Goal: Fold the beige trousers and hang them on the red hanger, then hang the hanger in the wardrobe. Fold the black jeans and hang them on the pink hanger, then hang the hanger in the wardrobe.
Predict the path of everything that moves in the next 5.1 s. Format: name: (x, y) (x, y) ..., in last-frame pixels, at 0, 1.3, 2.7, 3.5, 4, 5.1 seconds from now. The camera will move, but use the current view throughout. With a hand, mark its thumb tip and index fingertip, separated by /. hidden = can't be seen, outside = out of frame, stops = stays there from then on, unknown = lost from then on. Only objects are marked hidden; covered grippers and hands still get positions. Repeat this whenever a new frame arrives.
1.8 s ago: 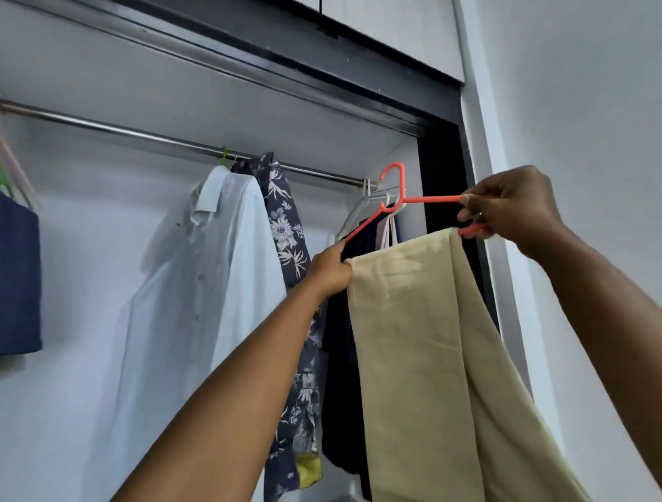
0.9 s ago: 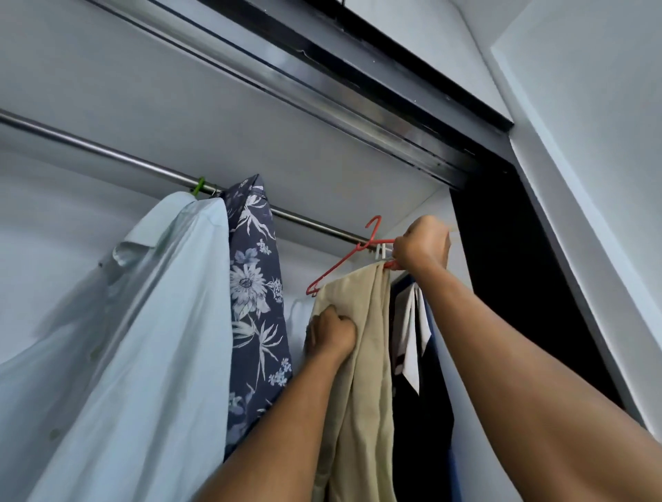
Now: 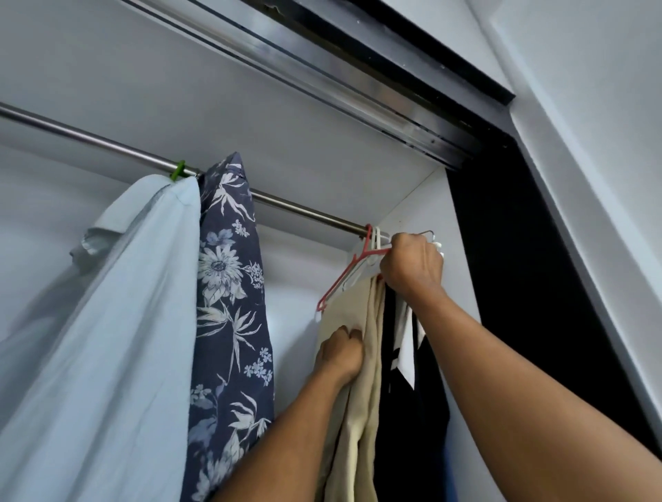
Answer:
beige trousers: (357, 393) outside hidden hidden hidden hidden
red hanger: (365, 254) (552, 165) hidden hidden hidden hidden

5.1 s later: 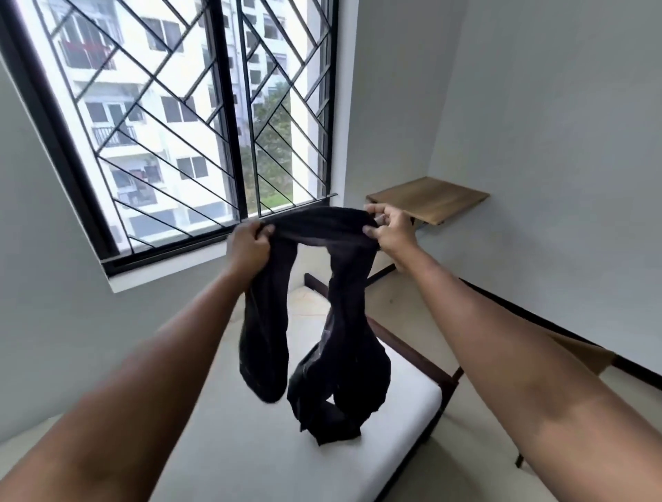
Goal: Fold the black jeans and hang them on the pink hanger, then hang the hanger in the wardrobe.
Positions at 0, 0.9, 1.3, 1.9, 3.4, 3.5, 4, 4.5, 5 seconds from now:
black jeans: (341, 321) (302, 344) (300, 320) (330, 299) outside outside (237, 470) (271, 447) (249, 360)
left hand: (270, 231)/(273, 237) (288, 311)/(287, 313) (323, 224)/(329, 214) (318, 163)/(318, 164) unknown
right hand: (365, 231)/(364, 215) (348, 218)/(344, 219) (319, 239)/(324, 231) (374, 209)/(383, 181) unknown

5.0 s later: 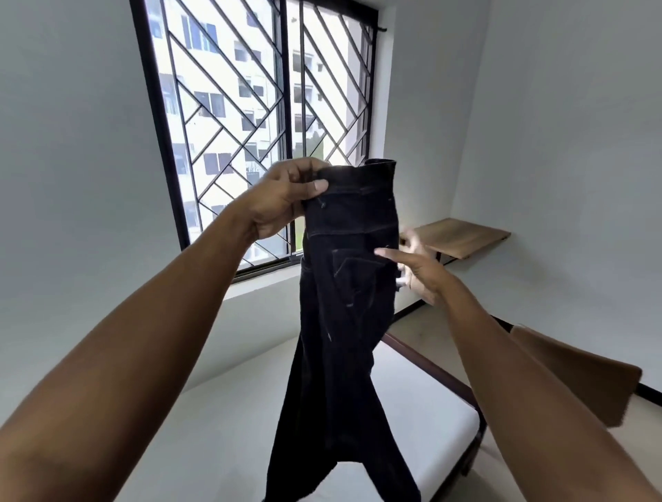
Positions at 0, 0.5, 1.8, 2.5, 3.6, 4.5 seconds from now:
black jeans: (341, 331) (331, 331) (330, 404) (315, 439) (326, 397) (325, 423)
left hand: (327, 193)/(334, 186) (293, 288)/(306, 275) (307, 434)/(317, 449) outside (315, 362)/(321, 363) outside
right hand: (369, 255)/(386, 234) (337, 238)/(346, 245) (335, 435)/(336, 441) outside (348, 357)/(345, 357) outside

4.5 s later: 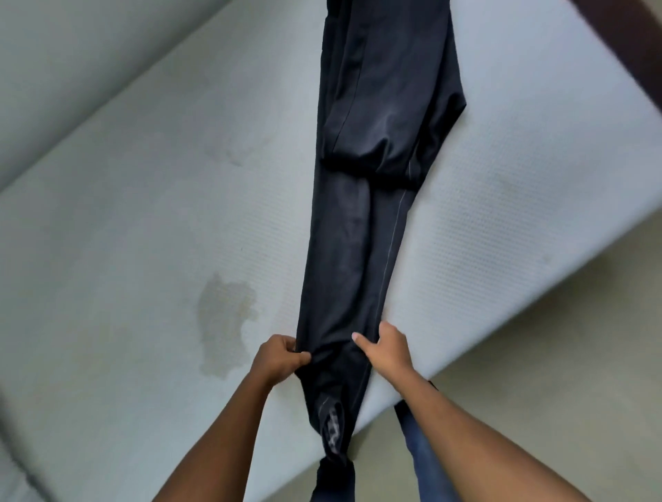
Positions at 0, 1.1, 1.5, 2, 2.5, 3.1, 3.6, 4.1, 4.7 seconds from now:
black jeans: (367, 197) (368, 172) (368, 172) (368, 172) (368, 172) (368, 172) (331, 309) (358, 252) (360, 210)
pink hanger: outside outside outside outside outside (307, 332) (313, 375) (312, 370) (297, 384)
left hand: (307, 364)/(301, 365) (305, 313)/(292, 303) (401, 52)/(400, 18) (415, 61)/outside (398, 80)/(377, 39) (294, 418)/(270, 393) (287, 453)/(293, 446) (288, 346)/(304, 345) (255, 367)/(271, 385)
right hand: (353, 336)/(367, 338) (388, 317)/(399, 304) (471, 42)/(470, 33) outside outside (372, 361)/(373, 376) (377, 395)/(376, 401) (372, 392)/(365, 407) (329, 311)/(332, 299)

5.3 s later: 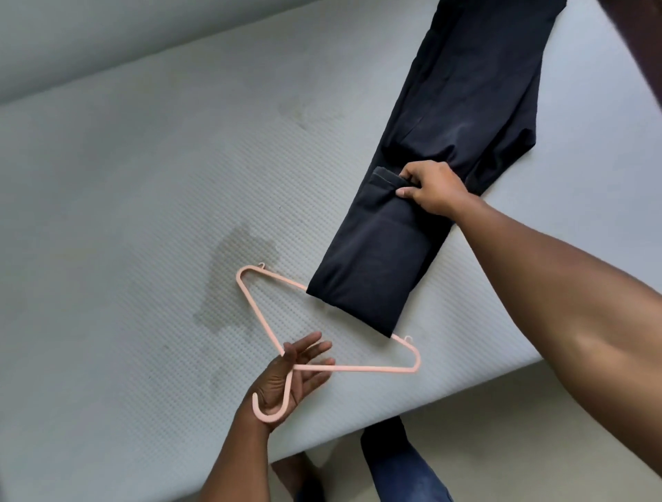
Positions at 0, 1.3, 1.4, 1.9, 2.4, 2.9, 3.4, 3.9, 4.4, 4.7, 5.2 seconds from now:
black jeans: (440, 155) (435, 156) (431, 156) (435, 152) (436, 156) (442, 149) (450, 146) (444, 140) (451, 141) (444, 146) (430, 143)
pink hanger: (310, 342) (335, 318) (331, 317) (316, 322) stops
left hand: (301, 345)/(326, 344) (327, 384)/(334, 374) (319, 385)/(327, 372) (335, 276)/(328, 269) (368, 198)/(364, 192) (425, 190)/(426, 164) (411, 156)/(415, 131) (415, 127)/(405, 118) (432, 157)/(429, 141) (430, 154)/(424, 142) (351, 161)/(357, 168)
right hand: (396, 194)/(401, 189) (434, 124)/(430, 125) (427, 137)/(425, 135) (390, 286)/(412, 279) (457, 222)/(459, 225) (526, 36)/(518, 39) (585, 27)/(619, 34) (468, 159)/(474, 176) (521, 115)/(516, 139) (533, 64)/(532, 80) (437, 257)/(423, 244)

